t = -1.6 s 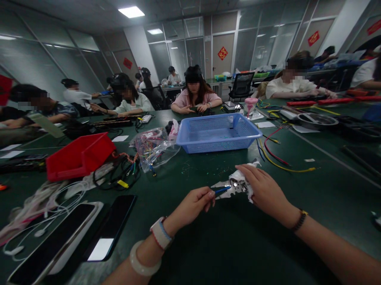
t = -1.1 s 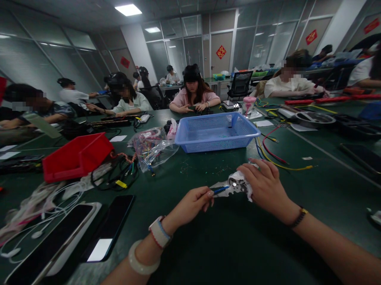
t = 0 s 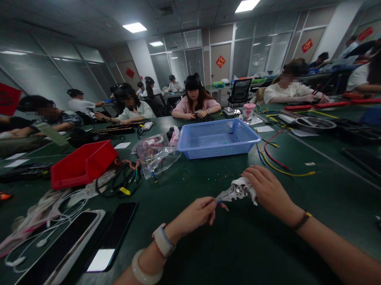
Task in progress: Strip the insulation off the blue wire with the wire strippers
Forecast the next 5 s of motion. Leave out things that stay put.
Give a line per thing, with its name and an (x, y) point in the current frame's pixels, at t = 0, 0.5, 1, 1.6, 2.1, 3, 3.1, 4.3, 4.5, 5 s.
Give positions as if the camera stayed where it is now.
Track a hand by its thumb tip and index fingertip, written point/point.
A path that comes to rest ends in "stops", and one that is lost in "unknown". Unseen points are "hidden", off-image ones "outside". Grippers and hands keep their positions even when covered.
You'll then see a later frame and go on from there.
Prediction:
blue wire: (219, 201) (221, 204) (222, 208) (225, 209) (225, 211) (231, 220) (232, 221) (217, 191) (218, 189) (221, 199)
tissue-wrapped wire strippers: (241, 190) (241, 189) (240, 189) (236, 191) (236, 192) (246, 198) (247, 198) (265, 131) (262, 127) (261, 127)
left hand: (218, 201)/(226, 210) (221, 206)/(229, 214) (225, 213)/(230, 217) (229, 219)/(234, 218) (229, 220)/(233, 220) (232, 224)/(237, 232) (232, 225)/(237, 234) (216, 197)/(223, 199) (214, 194)/(222, 198) (217, 199)/(227, 208)
right hand: (253, 183)/(242, 176) (259, 185)/(240, 173) (257, 190)/(237, 170) (254, 198)/(233, 171) (249, 192)/(233, 178) (250, 187)/(239, 184) (250, 187)/(239, 185) (273, 132)/(267, 129) (267, 130)/(264, 128) (266, 125)/(259, 122)

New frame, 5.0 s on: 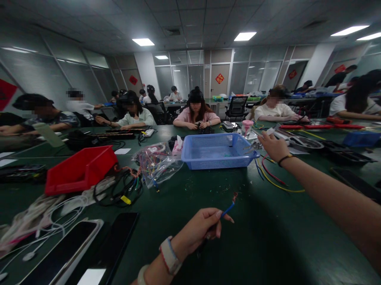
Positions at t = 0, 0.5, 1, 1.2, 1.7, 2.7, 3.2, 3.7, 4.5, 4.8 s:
blue wire: (226, 211) (224, 210) (222, 209) (223, 210) (227, 212) (219, 209) (219, 207) (222, 206) (221, 209) (218, 199)
tissue-wrapped wire strippers: (260, 143) (243, 137) (228, 148) (235, 138) (249, 163) (240, 196) (239, 196) (240, 204) (242, 221) (243, 215)
left hand: (223, 211)/(231, 221) (222, 210)/(228, 221) (220, 209)/(226, 220) (222, 211)/(226, 221) (226, 219)/(226, 224) (225, 215)/(218, 215) (226, 215)/(219, 213) (226, 218)/(230, 216) (224, 219)/(228, 222) (218, 206)/(220, 210)
right hand: (264, 142)/(257, 139) (250, 144)/(238, 144) (239, 148)/(223, 155) (240, 141)/(226, 142) (252, 169)/(250, 167) (253, 200)/(243, 189) (251, 202)/(243, 195) unknown

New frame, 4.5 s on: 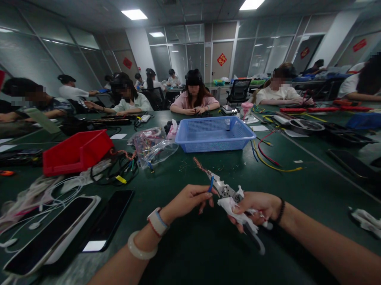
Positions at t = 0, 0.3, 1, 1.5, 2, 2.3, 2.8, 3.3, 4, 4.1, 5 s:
blue wire: (211, 186) (208, 177) (198, 166) (213, 181) (215, 183) (215, 184) (215, 185) (214, 184) (215, 184) (215, 185) (212, 187)
tissue-wrapped wire strippers: (230, 196) (231, 191) (237, 175) (236, 173) (235, 176) (233, 177) stops
left hand: (212, 194)/(217, 197) (207, 184)/(210, 187) (196, 174)/(200, 177) (208, 185)/(213, 189) (211, 188)/(215, 194) (211, 188)/(215, 194) (210, 189)/(215, 195) (211, 189)/(215, 195) (211, 190)/(215, 197) (211, 190)/(215, 197) (212, 188)/(218, 193)
right hand: (235, 210)/(234, 221) (237, 213)/(226, 210) (234, 189)/(229, 189) (250, 177)/(238, 160) (247, 180)/(235, 160) (246, 183)/(233, 161) (244, 185)/(231, 166) (242, 184)/(232, 172) (241, 179)/(233, 171) (241, 180)/(234, 172) (242, 177)/(235, 168)

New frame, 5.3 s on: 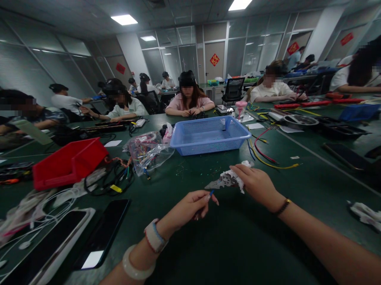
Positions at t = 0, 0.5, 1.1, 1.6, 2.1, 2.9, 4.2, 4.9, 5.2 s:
blue wire: (211, 193) (210, 195) (213, 199) (212, 198) (214, 201) (214, 200) (215, 196) (213, 199) (215, 201)
tissue-wrapped wire strippers: (229, 180) (228, 180) (230, 182) (229, 181) (228, 184) (223, 180) (225, 180) (220, 182) (223, 184)
left hand: (211, 195)/(217, 202) (211, 199)/(216, 205) (215, 204)/(221, 208) (214, 202)/(221, 206) (216, 206)/(223, 209) (217, 206)/(222, 205) (218, 207)/(223, 205) (220, 208)/(222, 206) (221, 213)/(224, 209)
right hand: (240, 177)/(231, 168) (243, 177)/(229, 169) (246, 180)/(228, 166) (245, 179)/(233, 172) (242, 181)/(227, 170) (240, 185)/(223, 166) (236, 179)/(225, 172) (233, 181)/(223, 173) (234, 181)/(227, 177)

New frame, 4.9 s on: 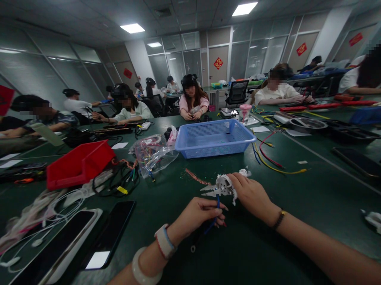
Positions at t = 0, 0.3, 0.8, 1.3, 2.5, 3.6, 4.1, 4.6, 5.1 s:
blue wire: (218, 203) (220, 206) (222, 209) (221, 208) (220, 208) (221, 207) (218, 202) (216, 196) (208, 185)
tissue-wrapped wire strippers: (225, 186) (228, 188) (231, 187) (231, 187) (226, 188) (230, 186) (249, 142) (255, 121) (245, 150)
left hand: (225, 213)/(227, 210) (227, 218)/(229, 214) (226, 216)/(231, 217) (226, 217)/(230, 216) (227, 220)/(229, 215) (227, 221)/(229, 217) (225, 214)/(227, 211) (222, 208)/(225, 206) (209, 189)/(217, 193)
right hand: (238, 185)/(228, 177) (238, 185)/(232, 181) (241, 185)/(229, 175) (242, 184)/(232, 177) (236, 185)/(231, 182) (242, 185)/(233, 178) (261, 145)/(255, 139) (259, 117)/(256, 118) (255, 156)/(247, 147)

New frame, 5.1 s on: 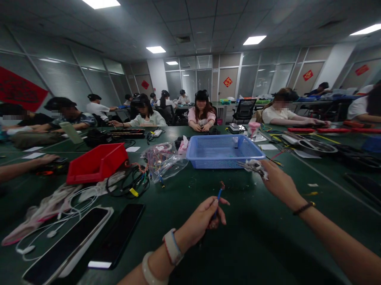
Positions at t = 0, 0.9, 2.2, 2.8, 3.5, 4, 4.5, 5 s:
blue wire: (218, 196) (220, 208) (223, 205) (219, 200) (216, 196) (203, 186) (197, 204) (197, 204)
tissue-wrapped wire strippers: (255, 166) (241, 194) (248, 213) (243, 220) (237, 217) (241, 216) (246, 201) (242, 210)
left hand: (221, 200)/(227, 205) (225, 212)/(226, 213) (225, 215)/(225, 216) (218, 206)/(223, 207) (214, 199)/(216, 207) (204, 192)/(208, 194) (223, 206)/(223, 193) (232, 221)/(227, 217)
right hand: (265, 173)/(257, 163) (255, 200)/(245, 187) (252, 234)/(253, 234) (246, 243)/(249, 245) (239, 234)/(231, 233) (245, 229)/(231, 228) (241, 212)/(230, 212) (239, 224)/(230, 213)

